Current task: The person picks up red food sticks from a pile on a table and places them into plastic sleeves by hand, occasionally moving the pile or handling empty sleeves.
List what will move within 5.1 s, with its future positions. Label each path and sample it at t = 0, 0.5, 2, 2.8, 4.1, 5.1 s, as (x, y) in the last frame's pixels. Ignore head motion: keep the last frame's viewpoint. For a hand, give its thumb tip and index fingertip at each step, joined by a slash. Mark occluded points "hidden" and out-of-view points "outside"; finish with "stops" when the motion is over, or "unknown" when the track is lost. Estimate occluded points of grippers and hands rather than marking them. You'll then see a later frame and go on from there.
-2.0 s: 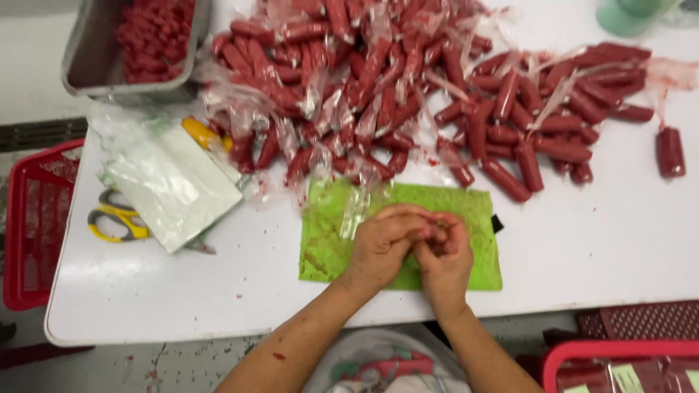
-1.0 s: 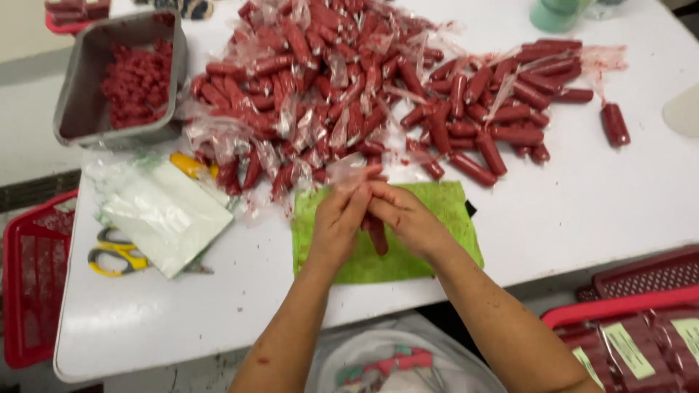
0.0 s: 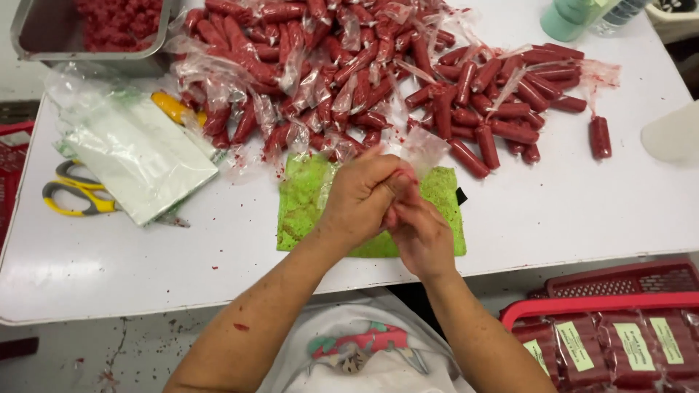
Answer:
red sausage in plastic sleeve: (398, 199) (391, 230) (389, 244) (374, 242) (478, 105) (478, 105)
red sausage in plastic sleeve: hidden hidden hidden hidden (355, 221) (363, 349)
left hand: (411, 178)/(417, 180) (325, 272)/(343, 254) (380, 243)/(377, 233) (388, 222)/(391, 230) (357, 178)/(366, 154) (349, 342)/(350, 343)
right hand: (411, 209)/(402, 216) (371, 265)/(367, 262) (389, 243)/(386, 253) (380, 231)/(369, 215) (354, 199)/(345, 200) (386, 350)/(379, 355)

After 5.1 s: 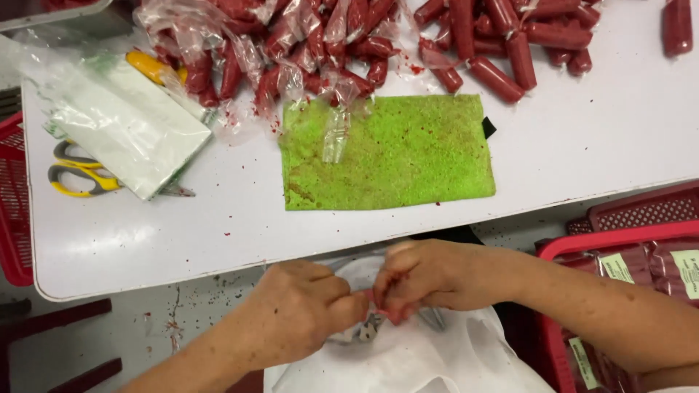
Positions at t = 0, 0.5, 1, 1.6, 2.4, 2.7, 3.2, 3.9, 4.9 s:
red sausage in plastic sleeve: (379, 302) (354, 178) (386, 180) (392, 161) outside stops
red sausage in plastic sleeve: hidden hidden hidden hidden outside (366, 135) (383, 192) (379, 328) (397, 174)
left hand: (358, 302)/(359, 303) (383, 204)/(389, 206) (392, 207)/(380, 170) (379, 157)/(388, 152) outside (356, 143)/(341, 106) (348, 181)/(358, 221) (378, 283)/(373, 288) (413, 194)/(392, 167)
right hand: (393, 311)/(387, 314) (376, 193)/(374, 196) (387, 183)/(377, 192) (376, 163)/(385, 142) (418, 66)/(403, 57) (367, 80)/(349, 97) (393, 196)/(375, 203) (421, 315)/(418, 319) (400, 182)/(392, 181)

